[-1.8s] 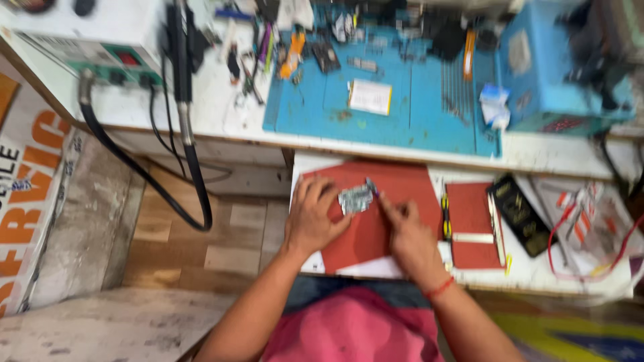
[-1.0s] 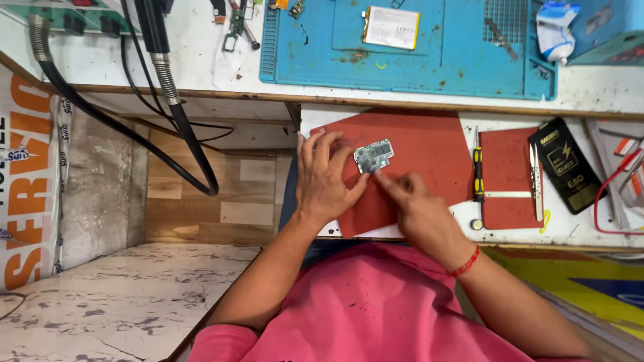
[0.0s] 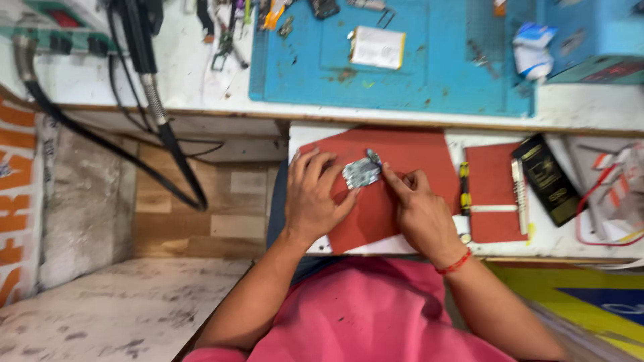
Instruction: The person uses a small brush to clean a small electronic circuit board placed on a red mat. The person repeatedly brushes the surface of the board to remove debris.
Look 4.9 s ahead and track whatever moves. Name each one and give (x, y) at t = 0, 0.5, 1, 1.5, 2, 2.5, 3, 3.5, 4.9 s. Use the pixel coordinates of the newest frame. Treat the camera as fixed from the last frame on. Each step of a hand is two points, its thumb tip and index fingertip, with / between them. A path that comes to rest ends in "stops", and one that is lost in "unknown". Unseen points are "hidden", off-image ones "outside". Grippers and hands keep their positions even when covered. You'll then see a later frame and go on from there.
small cleaning brush: (378, 161) (370, 179) (367, 174) (366, 187) (367, 182) (362, 182) (364, 177) (373, 175) (361, 175)
left hand: (354, 193)/(341, 165) (355, 195)/(344, 167) (355, 197)/(345, 169) (356, 195)/(345, 167) (355, 194)/(343, 168) (356, 192)/(342, 180) (353, 188)/(339, 165) (356, 187)/(341, 159) (350, 192)/(335, 164)
right hand: (406, 201)/(385, 171) (396, 210)/(374, 183) (388, 202)/(372, 177) (398, 216)/(369, 185) (397, 211)/(374, 181) (394, 211)/(366, 179) (398, 207)/(371, 181) (400, 200)/(372, 171) (398, 204)/(368, 176)

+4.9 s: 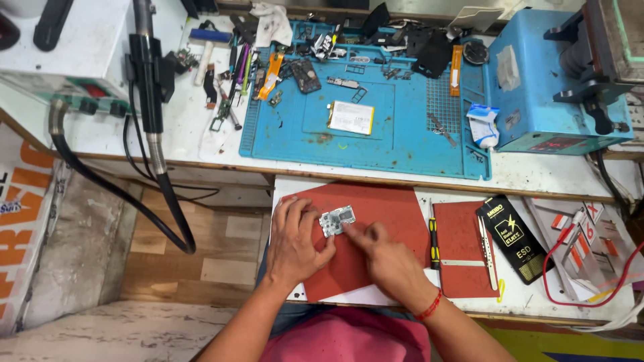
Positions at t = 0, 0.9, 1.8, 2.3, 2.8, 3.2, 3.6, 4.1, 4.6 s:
small cleaning brush: (342, 223) (351, 204) (345, 227) (348, 223) (351, 210) (339, 228) (344, 225) (345, 217) (348, 224)
right hand: (376, 251)/(348, 224) (377, 241)/(356, 213) (376, 255)/(351, 229) (370, 254)/(346, 224) (377, 244)/(358, 215) (374, 252)/(348, 222) stops

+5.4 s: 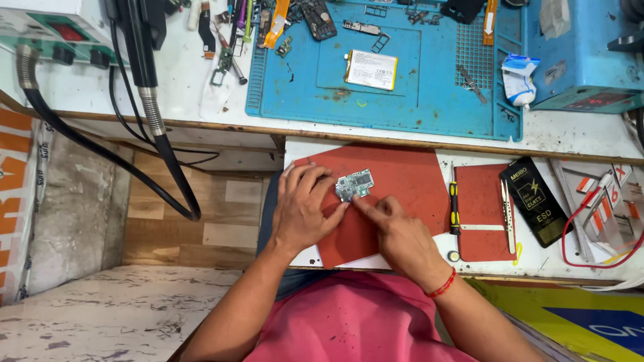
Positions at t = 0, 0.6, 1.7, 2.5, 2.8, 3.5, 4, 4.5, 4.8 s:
small cleaning brush: (352, 196) (360, 188) (367, 172) (356, 183) (364, 192) (360, 188) (362, 182) (364, 181) (359, 191)
right hand: (386, 226)/(359, 198) (391, 216)/(366, 189) (391, 212)/(371, 181) (386, 218)/(364, 190) (395, 223)/(371, 187) (389, 227)/(367, 195) (389, 217)/(371, 188) (386, 220)/(368, 189) (388, 221)/(364, 192)

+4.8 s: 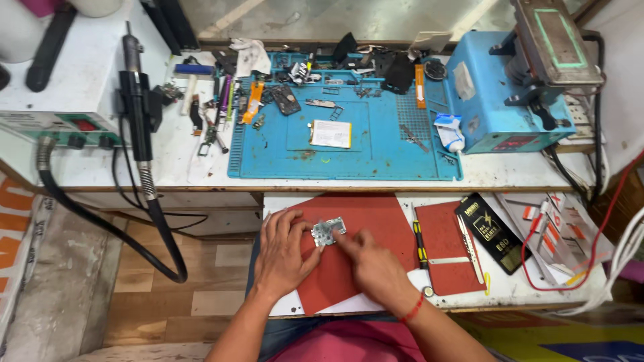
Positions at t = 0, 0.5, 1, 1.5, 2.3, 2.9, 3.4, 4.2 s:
small cleaning brush: (331, 231) (335, 233) (326, 239) (325, 235) (343, 216) (321, 240) (322, 231) (324, 238)

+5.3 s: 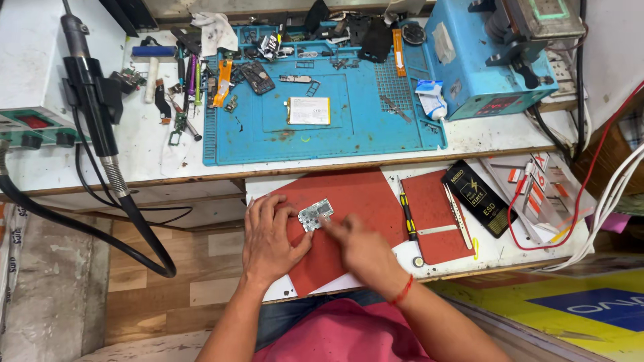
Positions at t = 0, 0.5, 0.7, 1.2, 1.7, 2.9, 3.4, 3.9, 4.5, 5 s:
small cleaning brush: (320, 217) (314, 226) (310, 225) (316, 217) (319, 203) (325, 206) (317, 204) (317, 207) (318, 211) (312, 218)

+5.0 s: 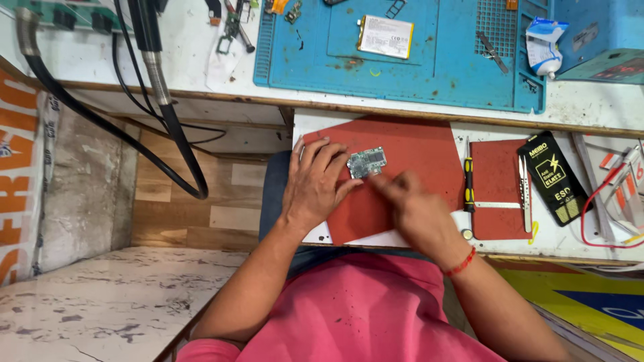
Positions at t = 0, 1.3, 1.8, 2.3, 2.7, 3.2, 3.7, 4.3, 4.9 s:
small cleaning brush: (367, 174) (366, 174) (363, 183) (371, 181) (371, 171) (373, 173) (386, 156) (388, 173) (368, 174)
left hand: (358, 185)/(348, 154) (358, 190)/(348, 162) (355, 195)/(344, 172) (357, 193)/(344, 166) (358, 196)/(346, 169) (355, 190)/(339, 163) (363, 186)/(346, 156) (365, 187)/(350, 155) (360, 187)/(346, 162)
right hand: (400, 197)/(376, 168) (397, 202)/(371, 172) (402, 204)/(372, 178) (411, 206)/(378, 179) (411, 198)/(377, 172) (405, 200)/(378, 166) (406, 195)/(387, 164) (407, 201)/(394, 167) (393, 204)/(372, 176)

